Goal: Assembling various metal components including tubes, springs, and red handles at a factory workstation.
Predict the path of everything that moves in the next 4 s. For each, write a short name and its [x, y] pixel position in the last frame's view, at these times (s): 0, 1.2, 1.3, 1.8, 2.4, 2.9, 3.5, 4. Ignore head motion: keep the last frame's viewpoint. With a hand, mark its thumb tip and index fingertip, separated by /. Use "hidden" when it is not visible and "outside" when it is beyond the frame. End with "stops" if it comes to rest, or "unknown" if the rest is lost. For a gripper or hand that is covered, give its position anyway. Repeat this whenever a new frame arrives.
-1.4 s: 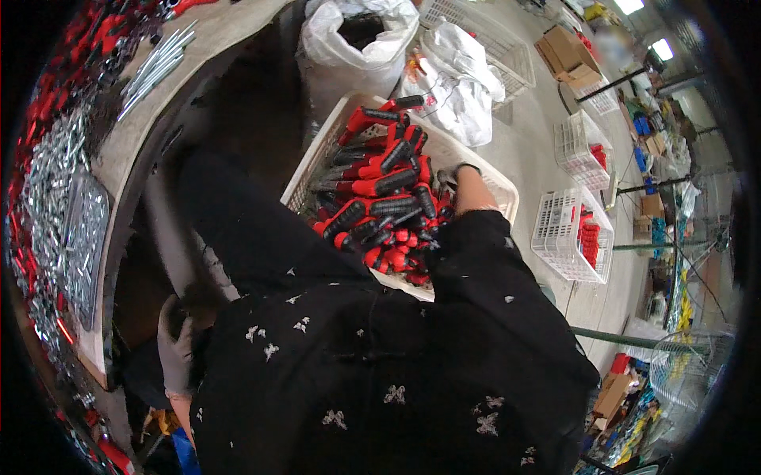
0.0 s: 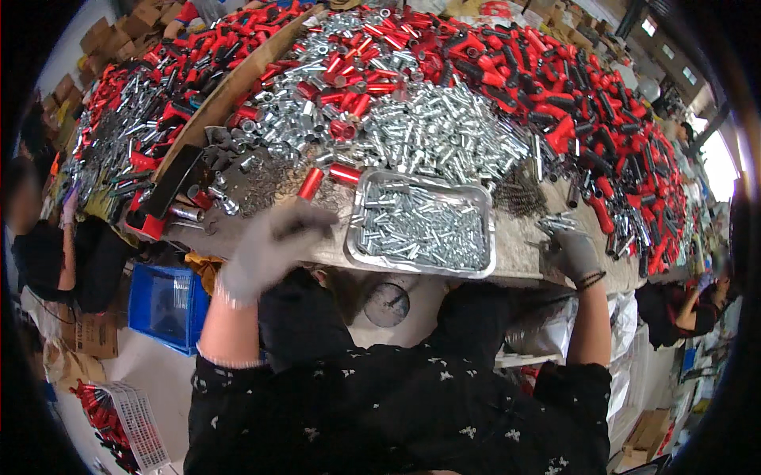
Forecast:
narrow silver metal cylinder: hidden [351, 275] [355, 301] [312, 310] [323, 275] [323, 323] [319, 218] hidden
thin steel rod: hidden hidden [414, 316] [362, 306] hidden hidden hidden hidden
left hand: [321, 229]/[331, 212] [341, 256]/[351, 240] [354, 289]/[363, 269] [305, 288]/[307, 277] [341, 270]/[332, 255] [326, 335]/[322, 320] [315, 223]/[312, 206] [434, 183]/[433, 164]
right hand: [551, 250]/[557, 246] [378, 288]/[368, 275] [383, 313]/[378, 298] [369, 312]/[370, 296] [367, 282]/[363, 258] [335, 211]/[346, 188] [450, 168]/[448, 164] [456, 188]/[460, 179]

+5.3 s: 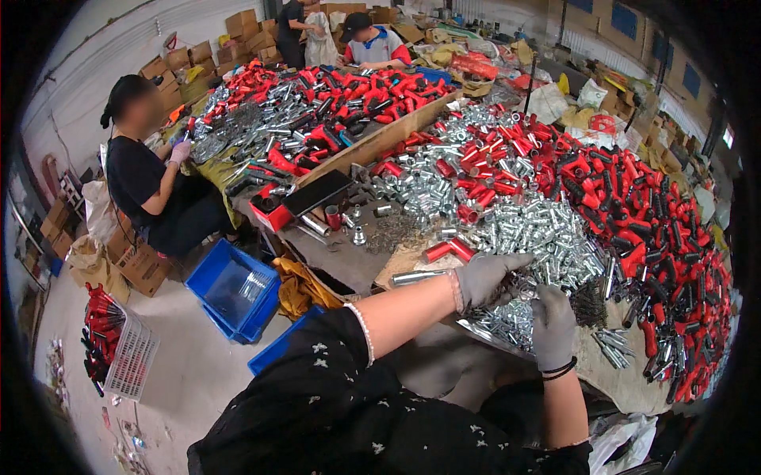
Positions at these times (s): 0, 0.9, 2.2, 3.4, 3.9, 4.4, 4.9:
narrow silver metal cylinder: [417, 278] [417, 278] [417, 278] [417, 278] [417, 278] [444, 275] [439, 258]
small wire springs: [523, 281] [525, 298] [528, 305] hidden hidden hidden hidden
left hand: [531, 263]/[527, 279] [520, 294]/[517, 292] [525, 299]/[525, 290] [502, 262]/[496, 256] [497, 285]/[501, 252] [419, 287]/[424, 268] [410, 270]/[405, 257]
right hand: [536, 302]/[542, 285] [523, 323]/[530, 309] [527, 324]/[535, 310] [508, 318]/[523, 298] [547, 329]/[553, 317] [548, 351]/[553, 337] [553, 362]/[560, 348]

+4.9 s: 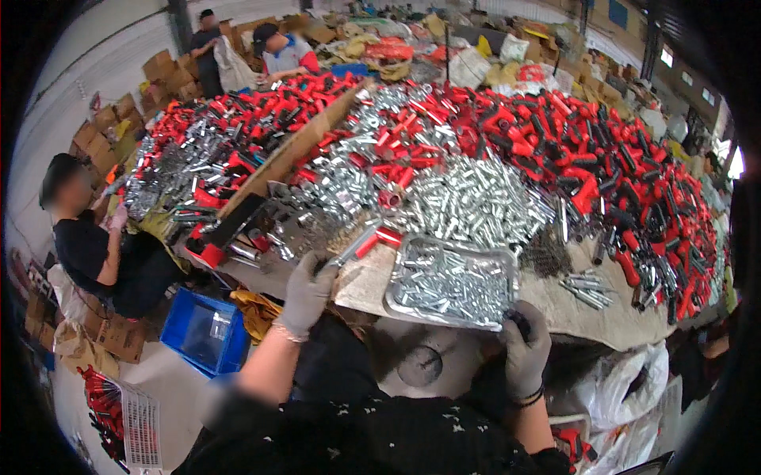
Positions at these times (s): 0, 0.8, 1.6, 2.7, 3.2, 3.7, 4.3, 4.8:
narrow silver metal cylinder: [352, 248] [426, 370] [401, 340] [370, 360] hidden hidden hidden hidden
wide chrome metal tube: [564, 221] [564, 221] [569, 218] [439, 354] [393, 366] [384, 332] [381, 336] [374, 342]
left hand: [336, 267]/[330, 256] [409, 380]/[414, 365] [382, 347]/[392, 342] [371, 373]/[377, 359] [395, 385]/[404, 340] [378, 345]/[376, 325] [379, 351]/[377, 326] [376, 355]/[378, 335]
right hand: [516, 322]/[520, 305] [430, 364]/[429, 351] [590, 223]/[592, 210] [473, 344]/[469, 341] [420, 364]/[415, 360] [440, 280]/[437, 268] [408, 323]/[409, 314] [407, 339]/[404, 330]

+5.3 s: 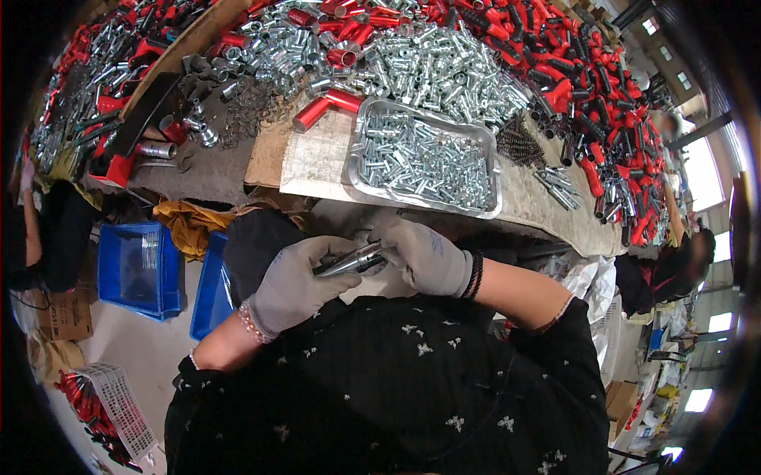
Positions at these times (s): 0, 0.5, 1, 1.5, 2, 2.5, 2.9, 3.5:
wide chrome metal tube: [350, 260] [359, 237] [363, 240] [371, 268] [359, 263] [363, 272] [368, 267] [375, 280]
left hand: [354, 283]/[350, 249] [352, 255]/[352, 239] [353, 252]/[356, 247] [357, 294]/[359, 267] [350, 287]/[336, 278] [359, 296]/[356, 265] [364, 292]/[349, 277] [362, 292]/[354, 273]
right hand: [388, 261]/[384, 245] [397, 243]/[399, 231] [390, 239]/[375, 217] [388, 279]/[390, 246] [370, 268]/[374, 245] [371, 275]/[379, 249] [379, 275]/[386, 252] [378, 291]/[376, 273]

